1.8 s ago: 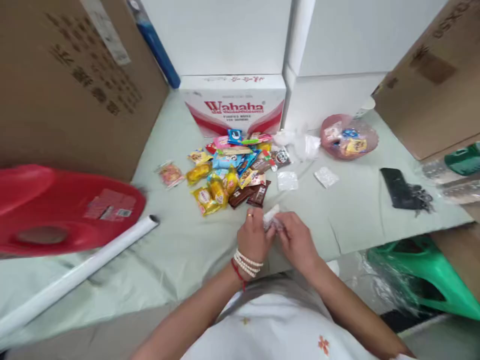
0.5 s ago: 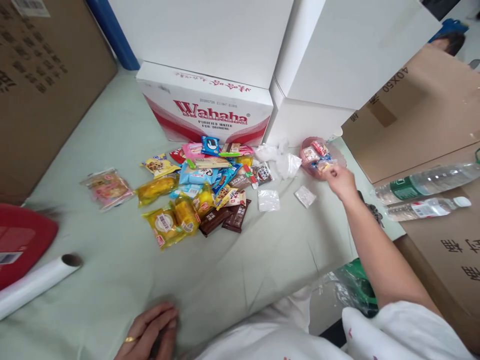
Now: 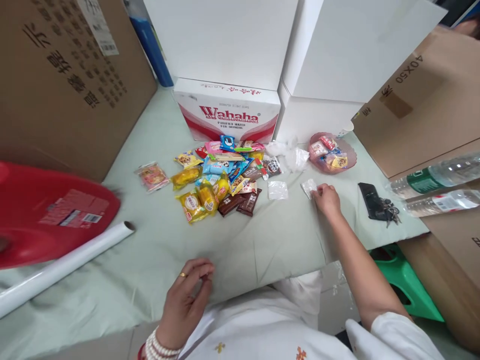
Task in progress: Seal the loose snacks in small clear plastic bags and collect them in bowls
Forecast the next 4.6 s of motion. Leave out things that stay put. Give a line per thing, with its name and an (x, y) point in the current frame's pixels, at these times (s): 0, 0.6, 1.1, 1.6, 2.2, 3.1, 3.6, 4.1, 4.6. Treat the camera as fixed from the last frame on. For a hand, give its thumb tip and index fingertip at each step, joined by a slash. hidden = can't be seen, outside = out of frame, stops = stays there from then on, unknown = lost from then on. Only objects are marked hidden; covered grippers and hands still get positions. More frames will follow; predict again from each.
small clear plastic bag: (277, 190) (272, 208) (271, 233) (262, 237) (264, 233) (283, 244) (309, 249) (290, 225) (267, 233)
left hand: (207, 275)/(215, 272) (244, 243)/(245, 238) (253, 238)/(250, 244) (246, 236)/(241, 249) (239, 235)/(235, 243) (287, 255)/(289, 250) (303, 251)/(298, 244) (271, 229)/(271, 228) (244, 241)/(243, 244)
right hand: (316, 190)/(319, 188) (269, 214)/(270, 214) (294, 222)/(297, 227) (262, 242)/(264, 247) (290, 237)/(292, 245) (301, 253)/(301, 262) (315, 236)/(312, 245) (325, 227)/(326, 239) (278, 241)/(276, 249)

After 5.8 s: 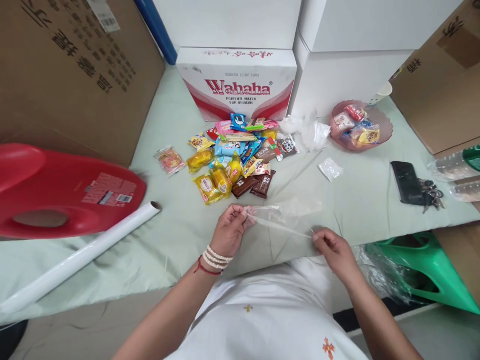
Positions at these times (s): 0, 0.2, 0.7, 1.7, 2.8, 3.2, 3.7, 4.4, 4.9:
small clear plastic bag: (287, 218) (286, 224) (270, 231) (279, 232) (262, 220) (262, 220) (262, 220) (273, 227) (274, 230)
light blue snack packet: (227, 148) (227, 148) (227, 148) (227, 148) (221, 144) (241, 126) (279, 202) (288, 204) (278, 216)
left hand: (251, 212)/(246, 215) (255, 227)/(247, 229) (262, 217)/(259, 220) (241, 201)/(241, 208) (254, 230)/(255, 217) (256, 232)/(257, 210) (237, 217)/(239, 211) (238, 215)/(227, 213) (255, 265)/(256, 242)
right hand: (316, 236)/(316, 244) (309, 233)/(309, 223) (282, 211)/(280, 216) (317, 215)/(314, 212) (228, 153)/(226, 143) (243, 135)/(236, 119) (280, 208)/(276, 191) (291, 212)/(285, 195) (289, 238)/(284, 215)

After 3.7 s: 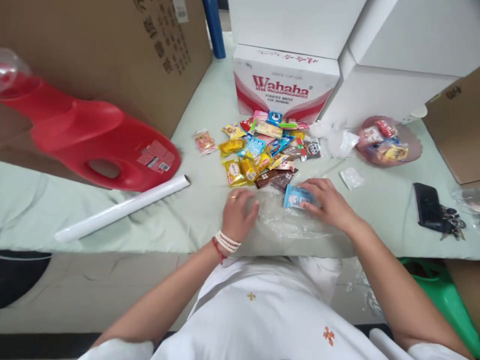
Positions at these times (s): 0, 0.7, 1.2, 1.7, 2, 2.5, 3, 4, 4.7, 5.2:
small clear plastic bag: (287, 216) (293, 217) (294, 218) (296, 205) (296, 204) (280, 201) (294, 207) (291, 198) (357, 158) (399, 134)
light blue snack packet: (299, 198) (306, 201) (296, 210) (295, 208) (295, 208) (289, 202) (293, 207) (290, 198) (355, 161) (397, 137)
left hand: (259, 203)/(260, 198) (259, 202)/(248, 198) (268, 250)/(273, 229) (262, 196)/(260, 196) (256, 190)/(255, 176) (284, 217)/(287, 217) (267, 209)/(265, 203) (287, 203)/(286, 196) (250, 211)/(247, 216) unknown
right hand: (300, 203)/(297, 187) (309, 209)/(305, 192) (304, 232)/(304, 209) (324, 210)/(318, 208) (306, 183)/(307, 167) (299, 211)/(283, 207) (299, 223)/(284, 213) (298, 214)/(289, 205) unknown

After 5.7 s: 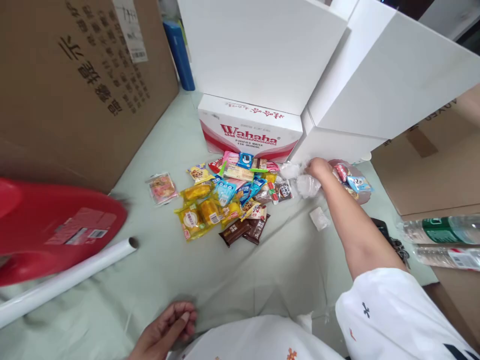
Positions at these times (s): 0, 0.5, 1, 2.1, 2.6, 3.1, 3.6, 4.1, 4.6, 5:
small clear plastic bag: (307, 172) (286, 233) (273, 256) (250, 240) (273, 275) (265, 274) (275, 263) (283, 270) (272, 267) (268, 274)
left hand: (188, 314)/(193, 314) (250, 267)/(247, 264) (256, 249)/(251, 251) (216, 253)/(207, 257) (270, 261)/(265, 268) (247, 263)/(247, 256) (263, 254)/(264, 256) (279, 253)/(278, 254) (237, 258)/(233, 262) (247, 254)/(248, 270)
right hand: (304, 166)/(309, 169) (294, 235)/(297, 240) (295, 256)/(298, 264) (292, 274)/(280, 275) (300, 291)/(289, 279) (278, 256)/(277, 260) (285, 258)/(283, 261) (291, 263)/(289, 265) (302, 264)/(298, 265) (286, 259)/(279, 255)

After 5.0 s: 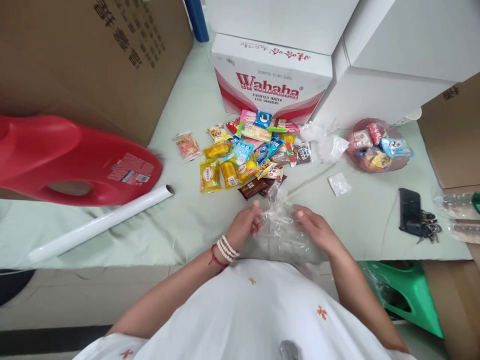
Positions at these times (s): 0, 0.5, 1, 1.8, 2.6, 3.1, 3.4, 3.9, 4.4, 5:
small clear plastic bag: (281, 226) (273, 216) (286, 216) (283, 226) (296, 219) (297, 223) (296, 227) (296, 222) (301, 217) (299, 224)
left hand: (262, 204)/(262, 219) (231, 200)/(234, 206) (258, 205)/(252, 211) (240, 215)/(233, 206) (257, 192)/(253, 198) (271, 204)/(269, 213) (268, 215)/(259, 209) (266, 202)/(265, 201) (277, 209)/(264, 187) (262, 217)/(271, 214)
right hand: (298, 213)/(292, 211) (315, 202)/(313, 206) (317, 199)/(320, 205) (317, 212)/(321, 201) (330, 202)/(332, 197) (326, 202)/(327, 200) (324, 206)/(325, 204) (324, 206)/(324, 203) (323, 207)/(322, 206) (325, 213)/(325, 210)

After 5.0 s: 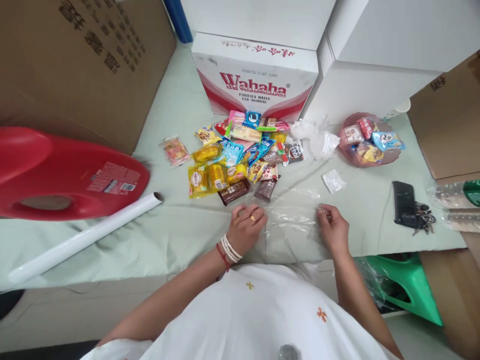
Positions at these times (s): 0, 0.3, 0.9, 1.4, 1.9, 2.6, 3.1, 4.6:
small clear plastic bag: (293, 225) (280, 235) (280, 235) (280, 235) (280, 235) (280, 235) (280, 235) (279, 229)
brown snack in clear red-edged wrapper: (275, 155) (275, 155) (298, 155) (281, 218) (283, 215) (279, 221) stops
dark brown and white snack packet: (294, 151) (294, 151) (294, 151) (294, 151) (294, 151) (298, 155) (276, 224) (282, 224)
left hand: (256, 219)/(265, 216) (255, 226)/(263, 214) (261, 233)/(262, 212) (260, 232)/(264, 204) (253, 236)/(255, 202) (249, 243)/(255, 221) (248, 263)/(256, 243) (248, 244)/(253, 246)
right hand: (320, 211)/(320, 208) (331, 196)/(331, 195) (311, 159)/(306, 155) (283, 221)/(281, 204) (288, 223)/(280, 208) (299, 158)/(299, 153) (274, 242)/(272, 222) (293, 267)/(289, 245)

